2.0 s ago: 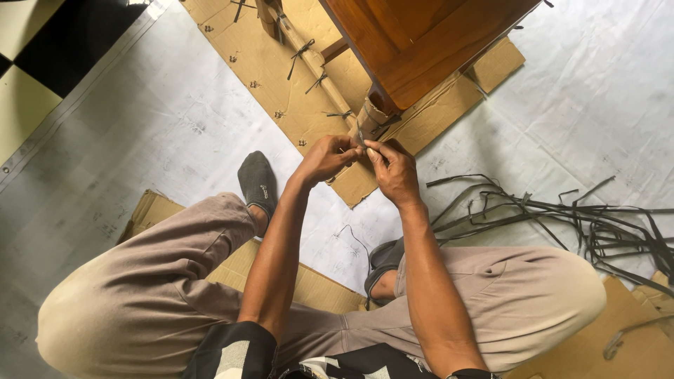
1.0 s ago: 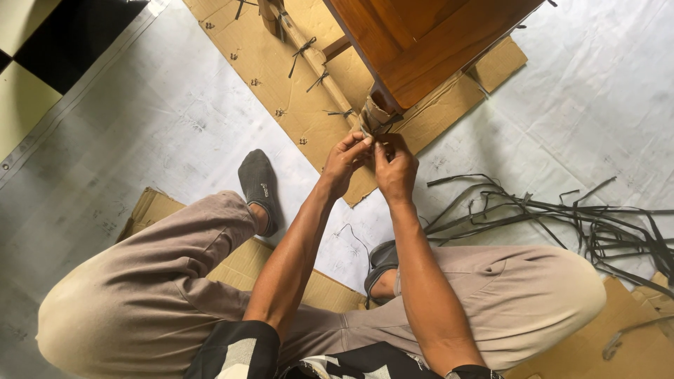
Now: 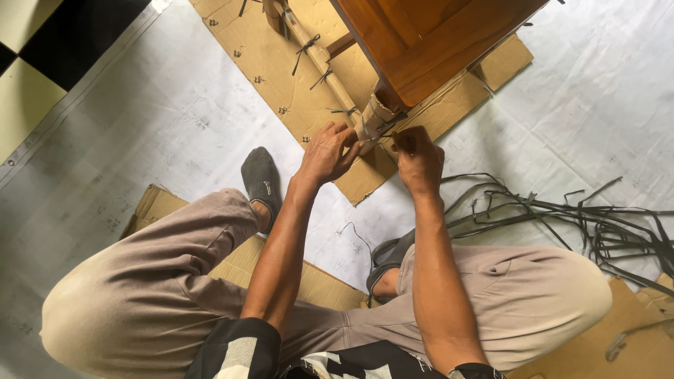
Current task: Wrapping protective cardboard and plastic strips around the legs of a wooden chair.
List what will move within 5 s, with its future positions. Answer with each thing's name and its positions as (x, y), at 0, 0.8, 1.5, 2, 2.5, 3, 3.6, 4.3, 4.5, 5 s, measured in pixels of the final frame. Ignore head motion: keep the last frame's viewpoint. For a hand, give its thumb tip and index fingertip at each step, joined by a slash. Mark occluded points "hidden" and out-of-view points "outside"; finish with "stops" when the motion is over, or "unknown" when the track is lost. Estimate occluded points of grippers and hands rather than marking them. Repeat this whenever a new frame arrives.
left hand: (360, 144)/(350, 148) (359, 133)/(358, 132) (357, 137)/(354, 137) (368, 156)/(364, 161) (365, 143)/(361, 138) (367, 139)/(367, 139) (361, 148)/(370, 140) (371, 145)/(368, 136) (372, 143)/(368, 137) (365, 131)/(362, 130)
right hand: (390, 134)/(398, 142) (391, 154)/(387, 161) (394, 151)/(383, 143) (372, 156)/(362, 142) (368, 149)/(363, 144) (376, 142)/(375, 141) (371, 149)/(369, 142) (369, 152)/(369, 144) (369, 150)/(371, 144) (376, 153)/(377, 161)

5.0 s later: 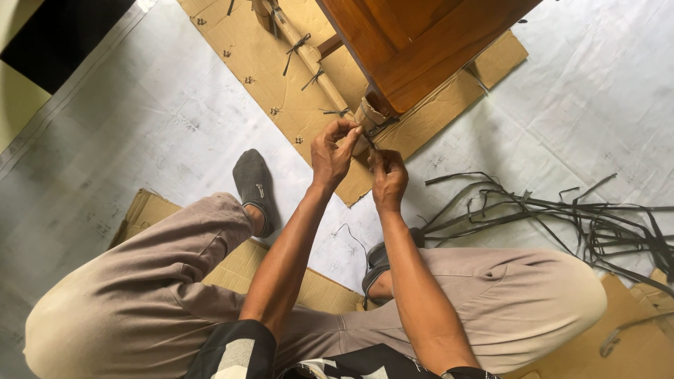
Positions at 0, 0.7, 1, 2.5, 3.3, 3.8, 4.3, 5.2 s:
short black plastic strip: (370, 142) (370, 143) (353, 122) stops
left hand: (361, 128)/(358, 127) (365, 133)/(361, 127) (358, 143)/(355, 139) (363, 226)/(362, 226) (364, 223)/(363, 221) (364, 224)/(363, 221) (363, 224)/(361, 221) (375, 231)/(365, 227)
right hand: (373, 150)/(374, 158) (352, 165)/(356, 172) (354, 170)/(356, 171) (397, 205)/(407, 202) (429, 228)/(436, 225) (442, 211)/(441, 211) (429, 216)/(424, 219) (405, 197)/(402, 194)

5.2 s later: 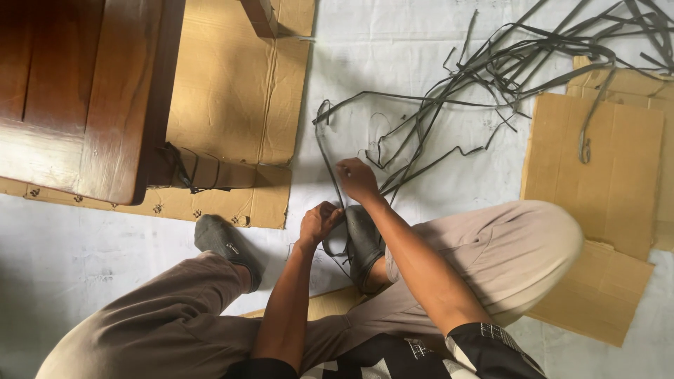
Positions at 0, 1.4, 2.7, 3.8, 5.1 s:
bunch of long black plastic strips: (493, 65) (493, 65) (493, 65) outside (503, 56)
left hand: (342, 212)/(336, 213) (378, 177)/(372, 158) (393, 187)/(386, 160) (413, 218)/(428, 192) (367, 140)/(358, 136)
right hand: (338, 166)/(336, 164) (529, 115)/(533, 116) (491, 91)/(513, 76) outside (438, 34)/(427, 44)

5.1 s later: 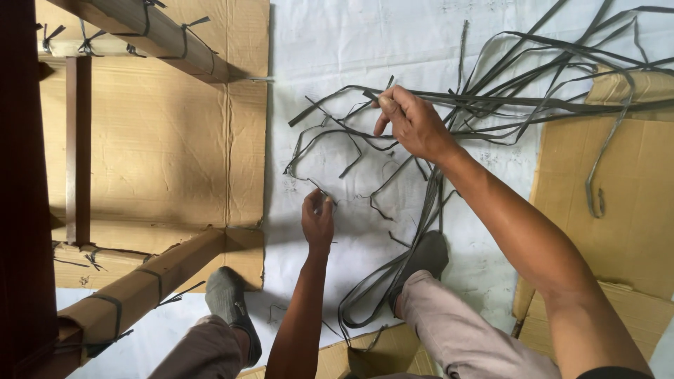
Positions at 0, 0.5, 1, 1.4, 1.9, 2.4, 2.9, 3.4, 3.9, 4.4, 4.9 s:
short black plastic strip: (375, 99) (346, 138) (353, 228) (344, 261) (297, 292) (249, 273) (242, 216) (234, 193) (218, 219) (201, 247) (234, 250)
left hand: (330, 198)/(320, 190) (363, 203)/(362, 181) (328, 245)/(344, 244) (315, 290)/(326, 278) (299, 301)/(316, 288) (233, 299)/(244, 290) (211, 290)/(209, 279) (236, 264)/(205, 244) (165, 296)/(137, 299) (186, 273)/(180, 270) (223, 277)/(224, 271)
right hand: (383, 98)/(373, 106) (332, 140)/(330, 152) (322, 171)/(338, 173) (335, 218)/(327, 208) (291, 307)/(300, 268) (259, 262)/(264, 249) (248, 208)/(258, 193) (230, 183)/(238, 173) (192, 242)/(182, 235) (206, 230)/(211, 231) (235, 243)/(245, 245)

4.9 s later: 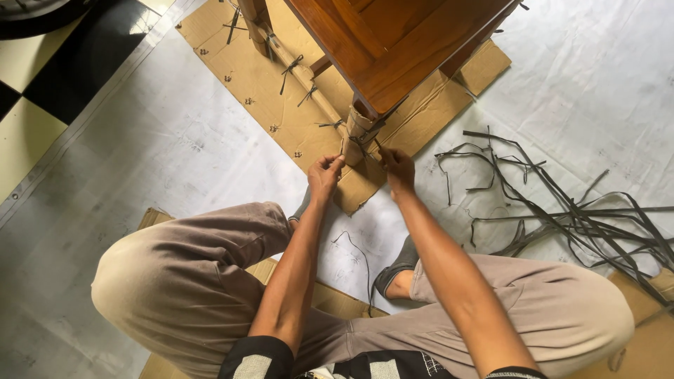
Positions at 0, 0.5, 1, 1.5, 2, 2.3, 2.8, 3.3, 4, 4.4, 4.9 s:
short black plastic strip: (371, 152) (357, 163) (357, 168) (354, 164) (352, 164) (350, 163) (352, 163) (354, 159) (353, 162) (356, 152) (358, 150)
left hand: (342, 158)/(340, 157) (355, 162)/(352, 161) (360, 168)/(356, 165) (359, 170)/(356, 167) (351, 173)/(351, 168) (348, 165)/(346, 166) (335, 152)/(351, 155) (350, 157)/(352, 155) (352, 163)/(350, 159) (343, 156)/(343, 156) (342, 149)/(340, 150)
right hand: (381, 148)/(379, 156) (359, 166)/(357, 169) (353, 179)/(354, 182) (351, 161)/(356, 160) (351, 164)/(352, 159) (353, 164)/(350, 160) (355, 162)/(356, 160) (359, 161)/(359, 156) (359, 165)/(357, 159) (369, 152)/(371, 155) (373, 151)/(378, 156)

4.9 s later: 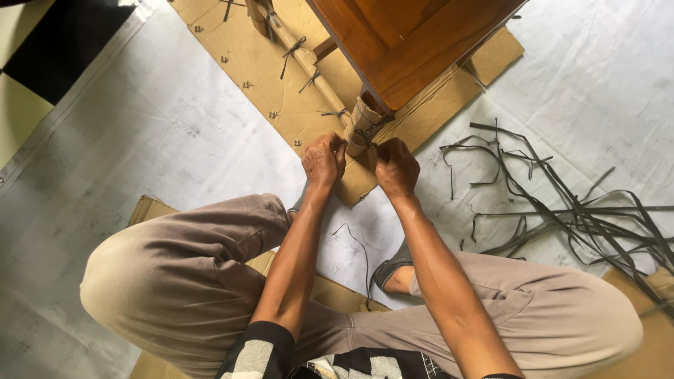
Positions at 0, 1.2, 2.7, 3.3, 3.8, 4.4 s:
left hand: (345, 144)/(342, 145) (348, 153)/(351, 153) (348, 160)/(350, 156) (353, 150)/(353, 155) stops
right hand: (378, 147)/(382, 153) (356, 156)/(361, 154) (357, 155)/(353, 149) stops

